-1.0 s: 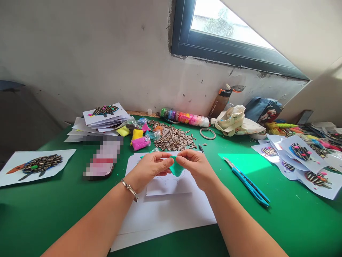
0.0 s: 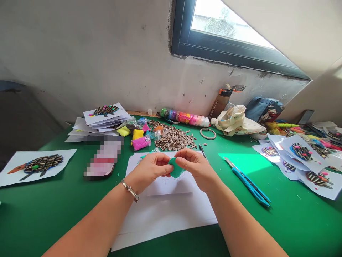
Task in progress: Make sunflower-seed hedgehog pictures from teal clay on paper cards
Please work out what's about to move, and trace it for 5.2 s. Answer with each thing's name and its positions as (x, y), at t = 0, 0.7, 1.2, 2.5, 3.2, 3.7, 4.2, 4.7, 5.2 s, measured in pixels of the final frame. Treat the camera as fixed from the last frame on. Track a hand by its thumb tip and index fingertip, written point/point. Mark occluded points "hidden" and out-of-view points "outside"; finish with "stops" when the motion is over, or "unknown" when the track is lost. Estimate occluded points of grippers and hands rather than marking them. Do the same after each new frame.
flattened piece of teal clay: (176, 168) (177, 166) (176, 167) (173, 173) (171, 173) (173, 171) (173, 172) (175, 171) (176, 170)
left hand: (178, 168)/(176, 167) (177, 166)/(176, 163) (177, 164)/(175, 164) (164, 171)/(163, 176) (160, 168)/(163, 168) (161, 172)/(163, 179) (161, 172)/(163, 177) (171, 171)/(174, 174) (173, 180)/(178, 176)
right hand: (175, 159)/(176, 159) (176, 158)/(176, 160) (176, 159)/(174, 160) (173, 165)/(170, 166) (173, 166)/(167, 169) (181, 162)/(177, 160) (184, 164)/(177, 161) (183, 162)/(178, 164) (191, 176)/(184, 172)

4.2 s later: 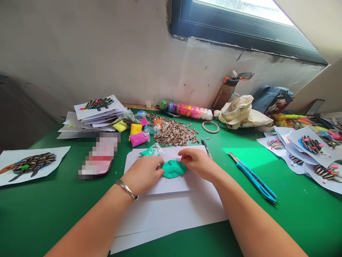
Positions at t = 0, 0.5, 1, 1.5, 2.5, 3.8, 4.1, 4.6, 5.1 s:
left hand: (161, 170)/(163, 174) (172, 168)/(175, 171) (174, 178)/(179, 173) (177, 187)/(181, 168) (179, 188)/(182, 170) (179, 187)/(183, 170) (179, 187)/(183, 170) (176, 183)/(180, 163) (171, 177)/(170, 160)
right hand: (185, 160)/(178, 157) (184, 158)/(179, 160) (193, 173)/(186, 169) (187, 170)/(184, 168) (194, 174)/(187, 177) (192, 171)/(185, 172) (192, 169)/(184, 167) (190, 169)/(181, 162) (179, 165)/(173, 161)

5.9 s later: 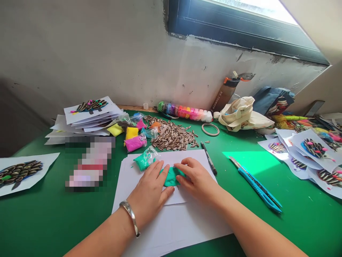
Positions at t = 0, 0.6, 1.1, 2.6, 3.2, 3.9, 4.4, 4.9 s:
right hand: (179, 176)/(173, 168) (179, 178)/(175, 173) (177, 179)/(173, 172) (178, 182)/(176, 171) (181, 182)/(177, 168) (183, 182)/(181, 177) (185, 181)/(182, 176) (186, 178)/(181, 172)

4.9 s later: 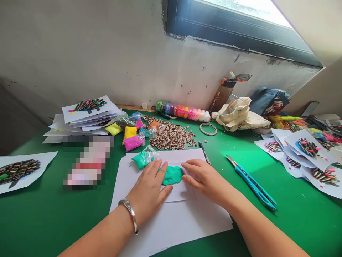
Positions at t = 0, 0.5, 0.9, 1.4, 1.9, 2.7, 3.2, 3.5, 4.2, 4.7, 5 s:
left hand: (170, 184)/(167, 165) (168, 183)/(166, 162) (165, 185)/(166, 168) (166, 186)/(166, 169) (166, 185)/(165, 165) (154, 187)/(160, 169) (159, 189)/(160, 170) (160, 192)/(160, 169) (162, 193)/(163, 168) (164, 194)/(164, 168) (166, 196)/(165, 168)
right hand: (183, 177)/(179, 170) (173, 177)/(169, 167) (169, 179)/(163, 171) (171, 178)/(166, 171) (169, 179)/(166, 163) (160, 184)/(156, 171) (162, 182)/(159, 168) (164, 180)/(161, 169) (168, 180)/(164, 168) (167, 181)/(164, 170) (173, 181)/(170, 163)

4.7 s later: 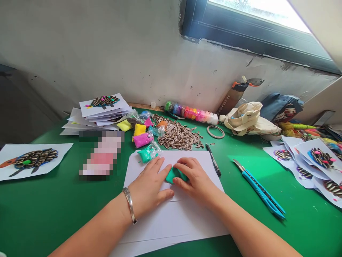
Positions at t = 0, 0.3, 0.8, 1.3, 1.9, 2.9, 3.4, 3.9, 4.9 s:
left hand: (171, 191)/(171, 167) (173, 193)/(173, 166) (176, 194)/(173, 165) (180, 194)/(176, 166) (180, 194)/(176, 167) (171, 194)/(168, 165) stops
right hand: (175, 179)/(172, 168) (181, 179)/(178, 161) (182, 181)/(177, 164) (183, 191)/(177, 173) (183, 195)/(177, 175) (176, 203)/(169, 178) (171, 196)/(167, 175) (170, 194)/(167, 173) (183, 185)/(180, 163)

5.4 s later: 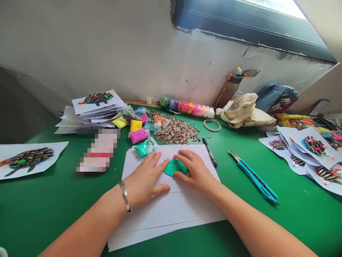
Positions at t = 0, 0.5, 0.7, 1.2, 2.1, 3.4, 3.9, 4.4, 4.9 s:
right hand: (176, 172)/(174, 156) (176, 174)/(174, 157) (181, 169)/(178, 155) (181, 169)/(177, 156) (179, 172)/(177, 155) (181, 173)/(178, 160) (185, 174)/(180, 159) (193, 175)/(186, 158) (195, 181)/(186, 164)

